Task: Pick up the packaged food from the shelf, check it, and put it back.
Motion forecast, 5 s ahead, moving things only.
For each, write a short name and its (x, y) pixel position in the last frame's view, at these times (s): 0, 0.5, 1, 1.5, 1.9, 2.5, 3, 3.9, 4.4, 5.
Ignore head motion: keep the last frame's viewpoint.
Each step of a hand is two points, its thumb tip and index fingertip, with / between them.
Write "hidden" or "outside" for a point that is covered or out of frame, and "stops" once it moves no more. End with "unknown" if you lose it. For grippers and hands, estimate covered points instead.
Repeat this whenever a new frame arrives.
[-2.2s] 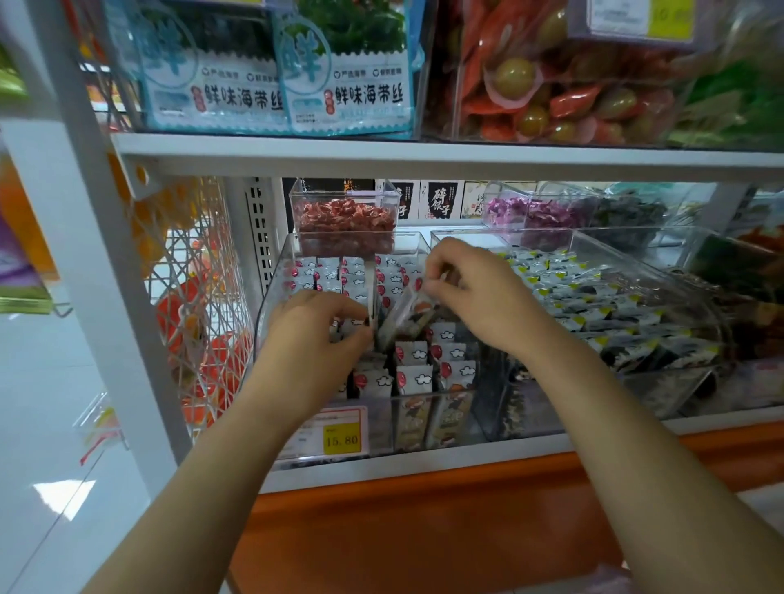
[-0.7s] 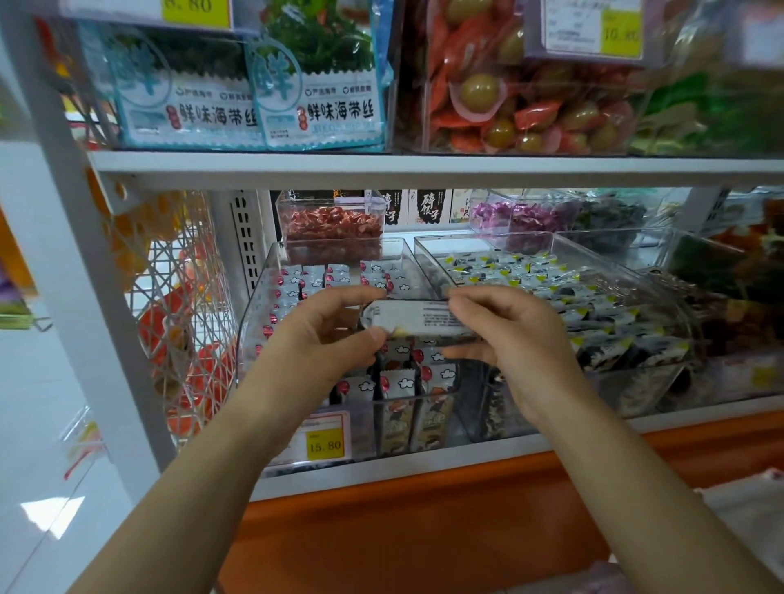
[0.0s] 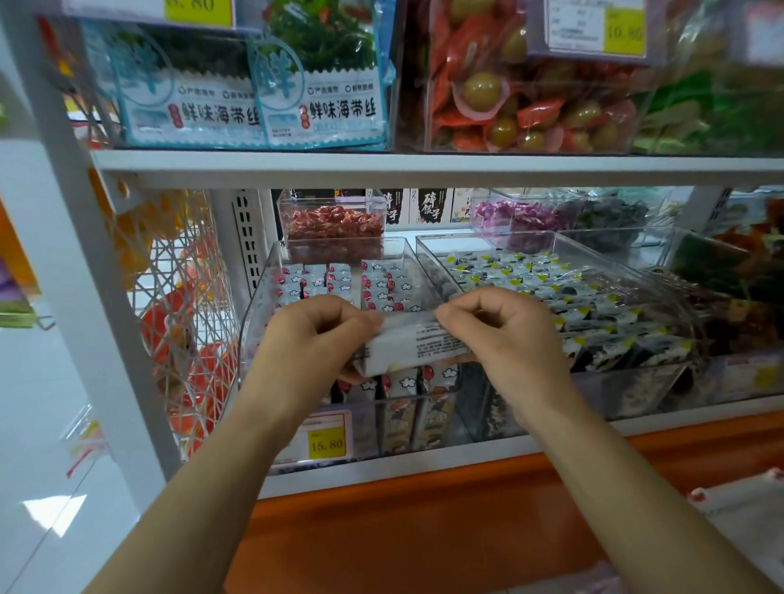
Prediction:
small cartoon-printed snack bar packet: (410, 342) (415, 313) (447, 294) (405, 322) hidden hidden hidden hidden hidden hidden
small cartoon-printed snack bar packet: hidden hidden hidden hidden hidden (379, 302) (405, 307) (427, 301) (410, 302) (413, 316)
left hand: (377, 313)/(382, 337) (391, 323)/(385, 280) (397, 341)/(393, 313) (377, 342)/(379, 342) (351, 321)/(359, 316) (340, 317)/(350, 306) (352, 294)/(368, 295) (376, 315)/(379, 288) (364, 312)/(372, 315) (380, 314)/(377, 277)
right hand: (433, 306)/(432, 320) (453, 289)/(442, 290) (470, 284)/(482, 274) (387, 323)/(387, 291) (414, 300)/(383, 300) (390, 264)/(394, 267) (458, 282)/(449, 288) (486, 284)/(482, 291) (463, 314)/(461, 283) (453, 314)/(445, 288)

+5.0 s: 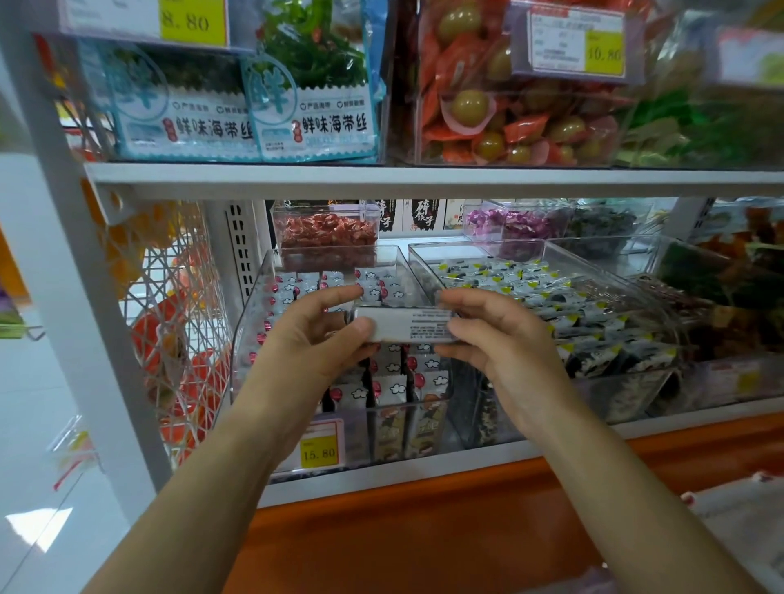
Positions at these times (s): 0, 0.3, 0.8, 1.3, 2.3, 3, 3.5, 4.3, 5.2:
small cartoon-printed snack bar packet: (404, 325) (420, 336) (411, 351) (412, 351) (427, 290) (393, 293) (408, 301) (403, 300) (382, 332)
left hand: (371, 323)/(369, 286) (390, 337)/(390, 288) (378, 332)/(377, 349) (378, 335)/(379, 315) (373, 336)/(373, 303) (377, 350)/(381, 344) (377, 351)/(380, 349) (377, 351)/(384, 323) (378, 350)/(393, 330)
right hand: (444, 322)/(436, 297) (449, 303)/(440, 317) (431, 318)/(428, 332) (438, 323)/(439, 345) (434, 277)/(452, 273) (392, 276)/(405, 251) (412, 276)/(423, 265) (406, 288)/(413, 269) (395, 322)/(370, 333)

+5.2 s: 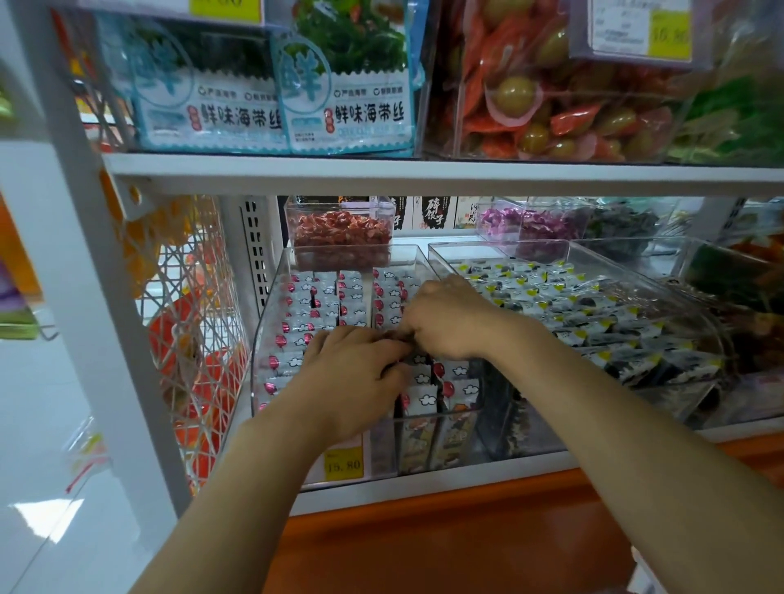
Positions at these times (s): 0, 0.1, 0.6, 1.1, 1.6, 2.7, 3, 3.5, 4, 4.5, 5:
small cartoon-printed snack bar packet: hidden hidden (390, 310) (430, 310) (423, 315) (440, 327) (453, 340) (450, 355) (449, 352) (467, 303) (427, 295)
left hand: (403, 355)/(417, 334) (399, 352)/(410, 333) (367, 338)/(381, 323) (375, 311)/(386, 306) (358, 309)/(365, 317) (401, 328)/(404, 294) (417, 341)/(423, 301) (417, 335)/(415, 348) (413, 322)/(418, 344) (397, 301)/(385, 278) (394, 338)/(401, 343)
right hand: (419, 325)/(392, 337) (407, 307)/(384, 315) (391, 286)/(390, 287) (486, 290)/(491, 298) (484, 324)/(476, 307) (479, 319)/(485, 302) (488, 313)/(487, 328) (484, 314)/(488, 345) (482, 310)/(484, 339) (491, 304)/(491, 286) (425, 279)/(437, 271)

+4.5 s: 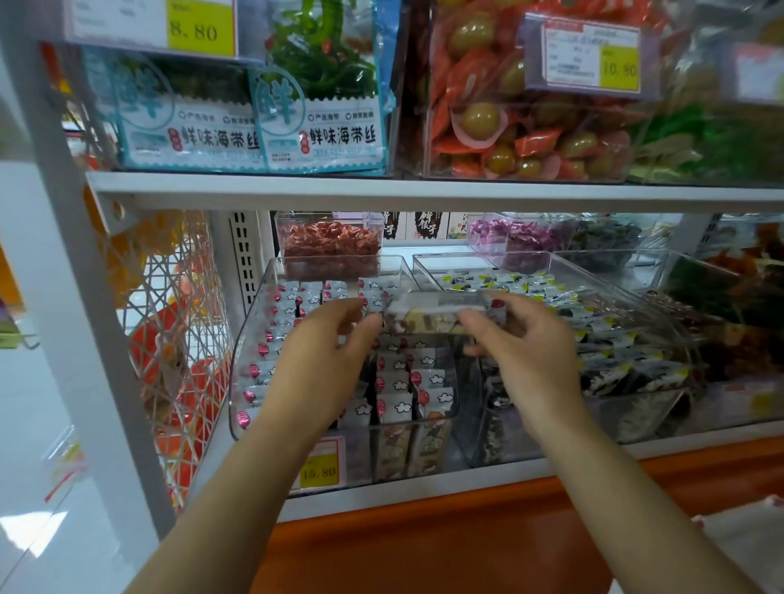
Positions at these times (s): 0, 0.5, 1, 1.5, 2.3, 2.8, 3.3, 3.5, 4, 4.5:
small cartoon-printed snack bar packet: (441, 314) (406, 305) (377, 330) hidden hidden hidden hidden hidden hidden hidden
small cartoon-printed snack bar packet: hidden hidden hidden hidden (385, 292) (419, 334) (405, 326) (409, 328) (416, 341) (427, 352)
left hand: (373, 311)/(364, 288) (374, 347)/(382, 351) (367, 344)/(386, 337) (344, 348)/(366, 339) (324, 322)/(334, 297) (359, 328)/(371, 335) (345, 335)/(353, 318) (350, 345)/(360, 313) (379, 336)/(383, 312) (395, 343)/(399, 329)
right hand: (464, 314)/(464, 297) (405, 290)/(417, 282) (389, 325)/(366, 326) (371, 303)/(368, 303) (418, 261)/(418, 266) (472, 312)/(466, 322) (458, 342)/(454, 326) (468, 319)/(464, 319) (457, 329)/(451, 313) (462, 320)/(457, 345)

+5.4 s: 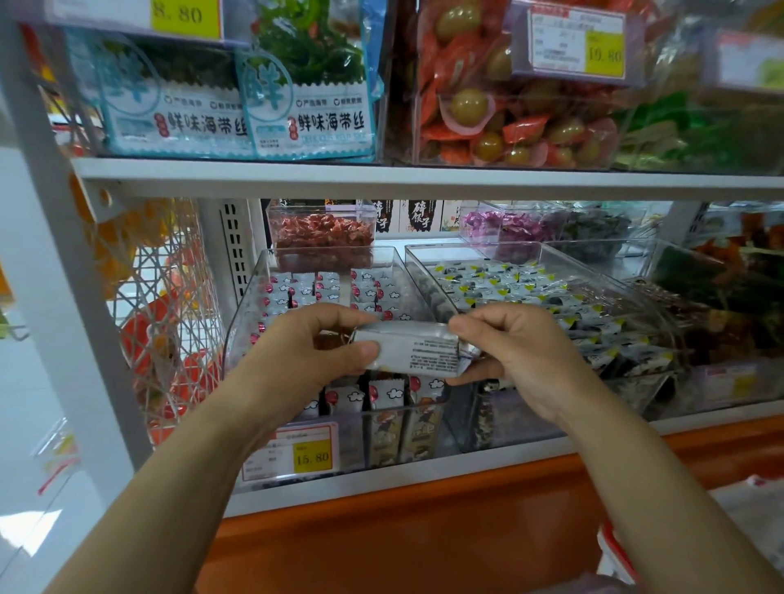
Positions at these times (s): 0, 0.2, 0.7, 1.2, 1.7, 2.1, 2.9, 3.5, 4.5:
small cartoon-printed snack bar packet: (412, 348) (409, 340) (433, 284) (392, 278) (370, 287) hidden hidden hidden hidden
small cartoon-printed snack bar packet: hidden hidden hidden hidden hidden hidden (393, 284) (394, 312) (413, 329)
left hand: (376, 342)/(383, 322) (369, 331)/(382, 319) (356, 286)/(349, 283) (367, 314)/(351, 338) (371, 321)/(373, 334) (360, 322)/(363, 318) (334, 292)/(322, 264) (336, 320)/(346, 324) (373, 332)/(379, 298)
right hand: (451, 323)/(444, 338) (451, 311)/(440, 332) (448, 275)/(455, 265) (388, 259)/(398, 256) (358, 294)/(360, 274) (370, 278)/(353, 284) (432, 249)/(436, 254) (448, 319)/(440, 309) (450, 312)/(449, 320)

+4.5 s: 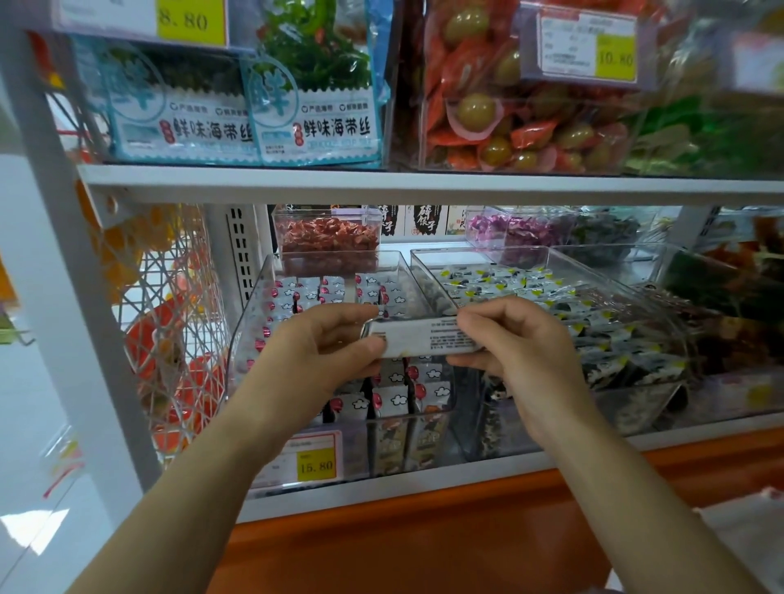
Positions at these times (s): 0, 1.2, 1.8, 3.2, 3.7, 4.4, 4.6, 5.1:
small cartoon-printed snack bar packet: (419, 337) (406, 311) (382, 272) hidden hidden hidden hidden hidden
small cartoon-printed snack bar packet: hidden hidden hidden (406, 283) (402, 317) (418, 316) (422, 316) (425, 331)
left hand: (379, 340)/(385, 305) (377, 317)/(392, 318) (369, 329)/(358, 305) (333, 299)/(334, 267) (352, 312)/(368, 327) (361, 328)/(373, 334) (364, 337)/(383, 314) (384, 329)/(388, 294)
right hand: (457, 320)/(456, 328) (431, 319)/(429, 282) (376, 260)/(386, 245) (444, 250)/(445, 256) (456, 308)/(447, 308) (476, 297)/(473, 303) (464, 306)/(474, 317) (455, 313)/(456, 321)

